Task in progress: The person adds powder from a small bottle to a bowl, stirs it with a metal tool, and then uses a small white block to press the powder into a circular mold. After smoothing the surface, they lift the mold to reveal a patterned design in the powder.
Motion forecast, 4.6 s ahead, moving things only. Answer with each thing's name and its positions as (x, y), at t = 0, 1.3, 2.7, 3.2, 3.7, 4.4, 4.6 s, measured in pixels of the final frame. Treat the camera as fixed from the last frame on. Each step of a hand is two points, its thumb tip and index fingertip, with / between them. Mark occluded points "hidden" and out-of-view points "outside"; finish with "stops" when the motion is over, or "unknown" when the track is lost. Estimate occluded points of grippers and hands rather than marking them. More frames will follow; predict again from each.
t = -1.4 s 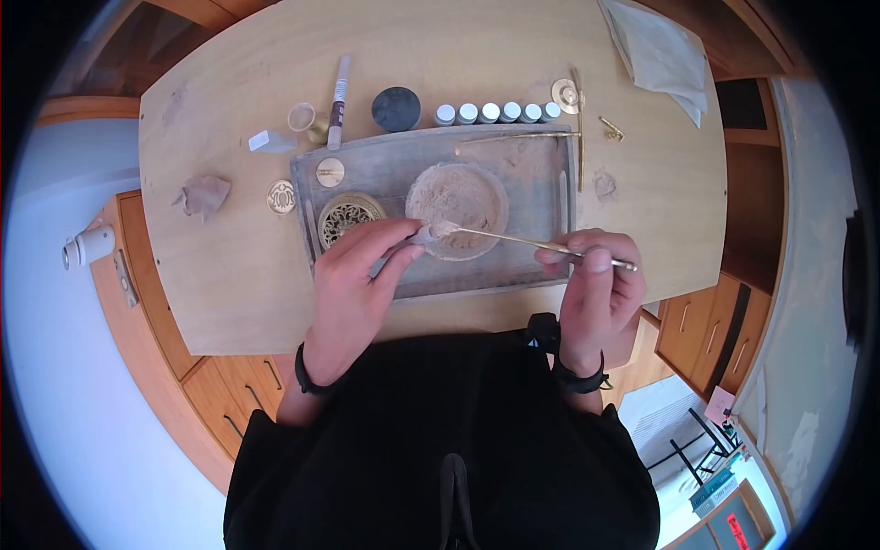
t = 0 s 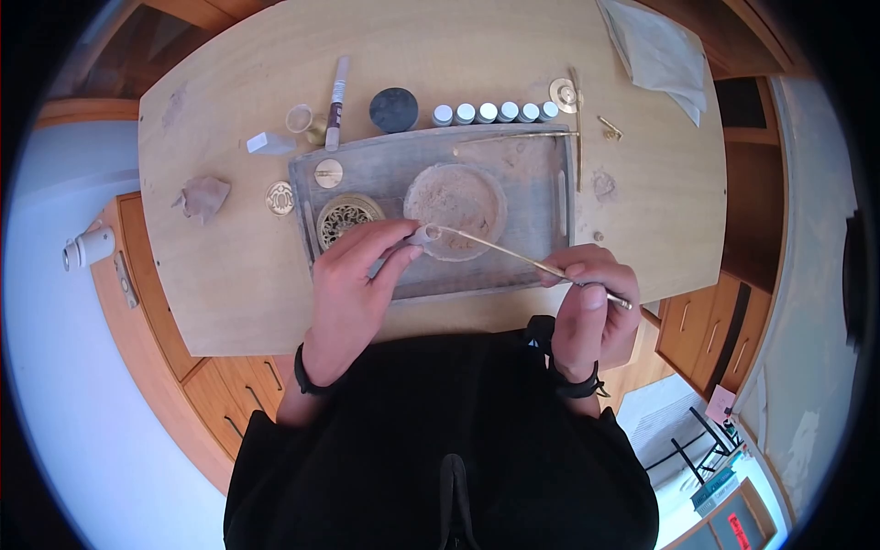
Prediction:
long brass powder spoon: (536, 263) (548, 247) (553, 238) (549, 230) (535, 256) (547, 240) (533, 251)
right hand: (588, 282)/(569, 267) (593, 259)/(576, 244) (592, 255)/(577, 240) (601, 231)/(579, 229) (595, 271)/(573, 257) (606, 243)/(583, 240) (595, 261)/(572, 255)

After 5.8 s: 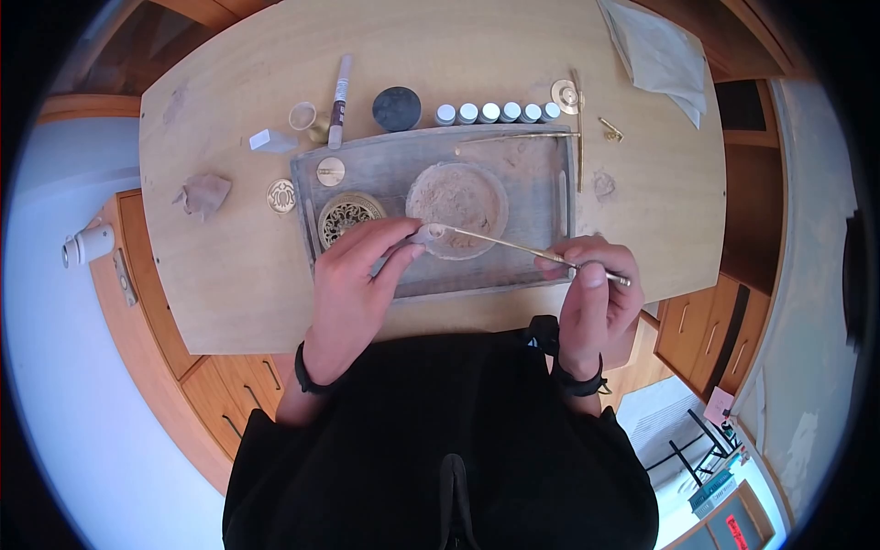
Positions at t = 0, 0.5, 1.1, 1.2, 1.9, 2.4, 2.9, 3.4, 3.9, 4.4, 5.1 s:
long brass powder spoon: (533, 250) (529, 243) (548, 244) (536, 246) (523, 236) (544, 234) (549, 242) (533, 234) (535, 244) (534, 234) (541, 243)
right hand: (593, 266)/(574, 254) (566, 233)/(549, 239) (622, 248)/(590, 245) (608, 261)/(578, 251) (563, 225)/(545, 229) (618, 236)/(586, 235) (602, 265)/(581, 249) (582, 226)/(561, 227) (606, 255)/(576, 248) (564, 233)/(549, 231) (618, 250)/(587, 243)

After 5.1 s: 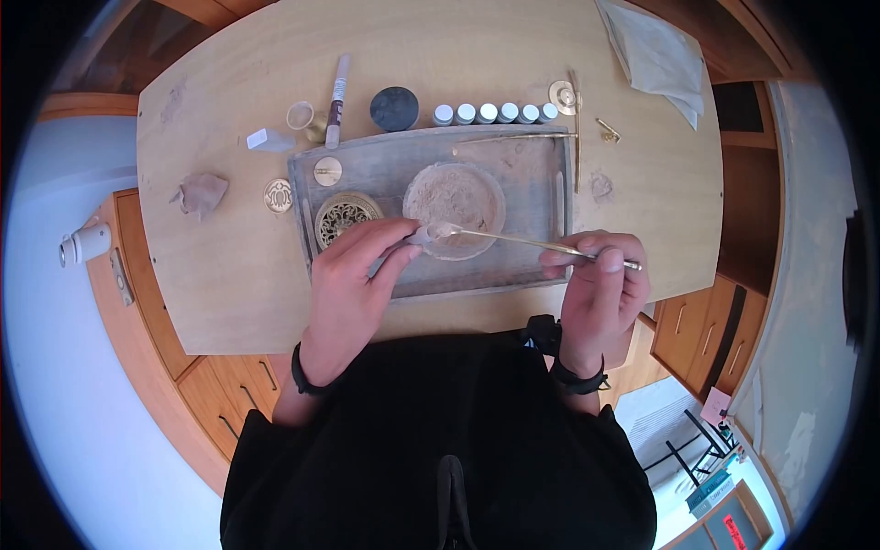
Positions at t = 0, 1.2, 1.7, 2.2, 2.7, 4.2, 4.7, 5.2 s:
long brass powder spoon: (539, 243) (547, 237) (535, 257) (523, 238) (538, 246) (542, 248) (519, 236) (537, 242)
right hand: (616, 250)/(584, 243) (615, 241)/(588, 237) (600, 275)/(577, 262) (554, 230)/(538, 231) (607, 253)/(580, 248) (612, 266)/(582, 252) (558, 224)/(540, 227) (611, 249)/(582, 245)

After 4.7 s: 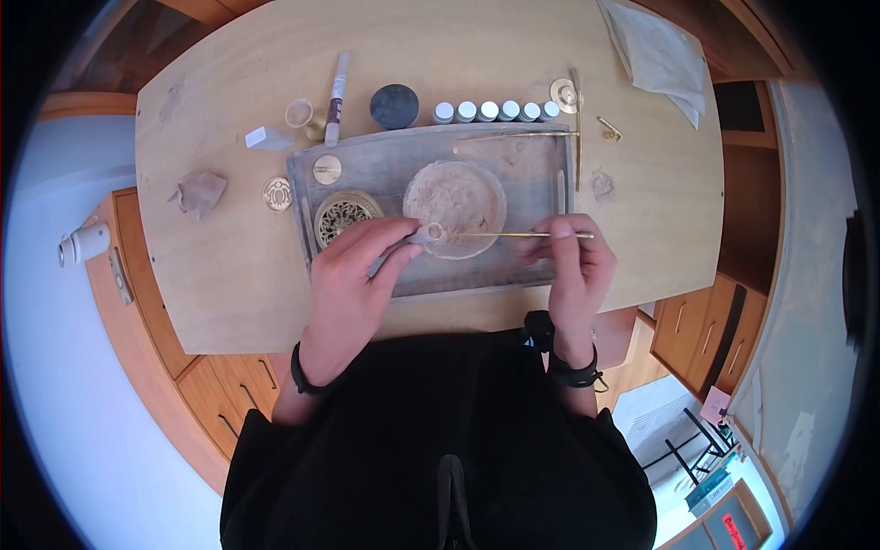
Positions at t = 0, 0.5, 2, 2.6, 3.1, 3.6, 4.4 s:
long brass powder spoon: (520, 235) (539, 242) (548, 241) (539, 228) (533, 259) (535, 228) (536, 244)
right hand: (560, 223)/(541, 226) (613, 249)/(584, 244) (612, 255)/(586, 243) (596, 225)/(572, 226) (603, 270)/(578, 259) (566, 230)/(550, 225) (612, 250)/(585, 246)

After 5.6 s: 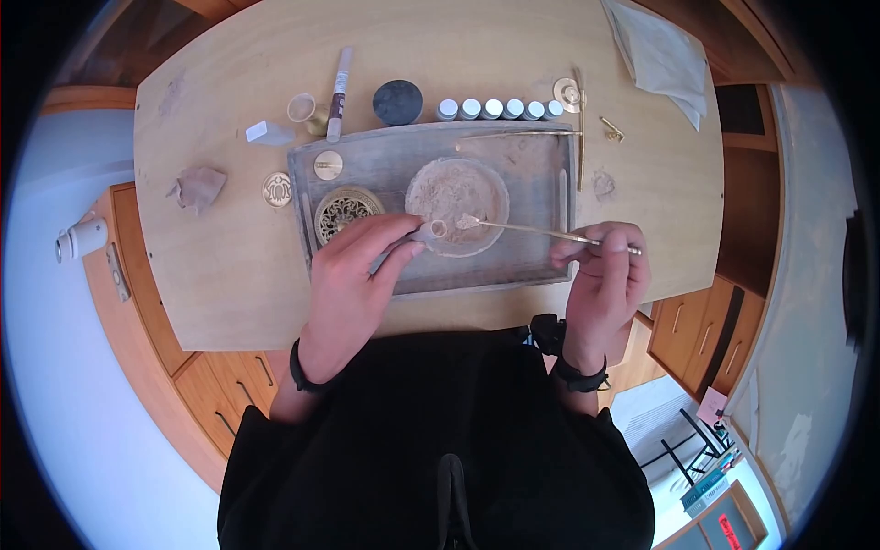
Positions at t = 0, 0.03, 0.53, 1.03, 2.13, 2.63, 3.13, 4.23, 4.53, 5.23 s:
long brass powder spoon: (550, 232) (551, 234) (537, 256) (524, 232) (535, 251) (536, 274) (562, 248) (566, 226) (589, 201) (559, 187)
clear powder tube: (428, 232) (427, 232) (427, 232) (427, 233) (426, 233) (428, 232) (396, 257) (377, 261) (377, 274) (396, 279)
left hand: (417, 247)/(412, 224) (417, 247)/(412, 224) (417, 247)/(412, 225) (418, 248)/(413, 225) (418, 248)/(411, 225) (417, 247)/(412, 225) (397, 266)/(396, 238) (384, 260)/(375, 240) (384, 273)/(382, 251) (396, 283)/(396, 258)
right hand: (614, 232)/(586, 231) (618, 235)/(590, 233) (608, 272)/(580, 261) (561, 223)/(543, 225) (607, 270)/(580, 259) (600, 307)/(578, 284) (621, 278)/(599, 260) (623, 234)/(600, 226) (626, 198)/(609, 198) (607, 231)/(616, 227)

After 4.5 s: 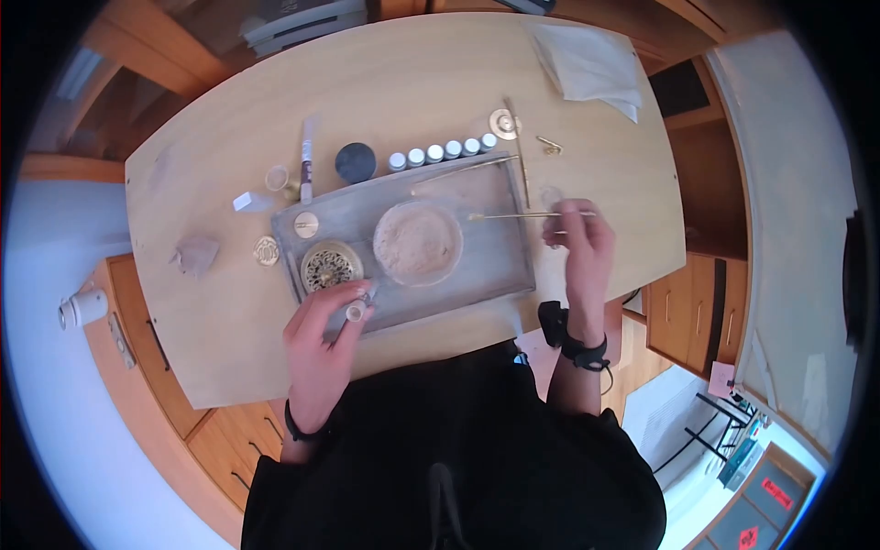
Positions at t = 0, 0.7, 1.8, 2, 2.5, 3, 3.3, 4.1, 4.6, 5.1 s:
long brass powder spoon: (532, 214) (504, 208) (504, 208) (504, 208) (504, 208) (504, 208) (504, 208) (504, 208) hidden hidden
clear powder tube: (357, 309) (374, 311) (384, 307) (381, 308) (397, 322) (413, 314) (394, 310) (393, 152) (301, 168) hidden
small tube stopper: hidden hidden (407, 302) (388, 307) (408, 323) hidden hidden hidden hidden hidden
left hand: (364, 308)/(358, 290) (375, 315)/(371, 294) (382, 312)/(376, 296) (383, 312)/(379, 295) (388, 332)/(390, 310) (401, 337)/(404, 306) (389, 331)/(391, 299) (357, 332)/(349, 308) (338, 340)/(330, 315) (328, 334)/(315, 301)
right hand: (566, 203)/(552, 208) (561, 238)/(569, 232) (409, 309)/(405, 287) (392, 318)/(386, 296) (412, 333)/(406, 314) (427, 326)/(414, 292) (415, 330)/(402, 286) (438, 136)/(442, 119) (336, 206)/(317, 201) (288, 202)/(274, 181)

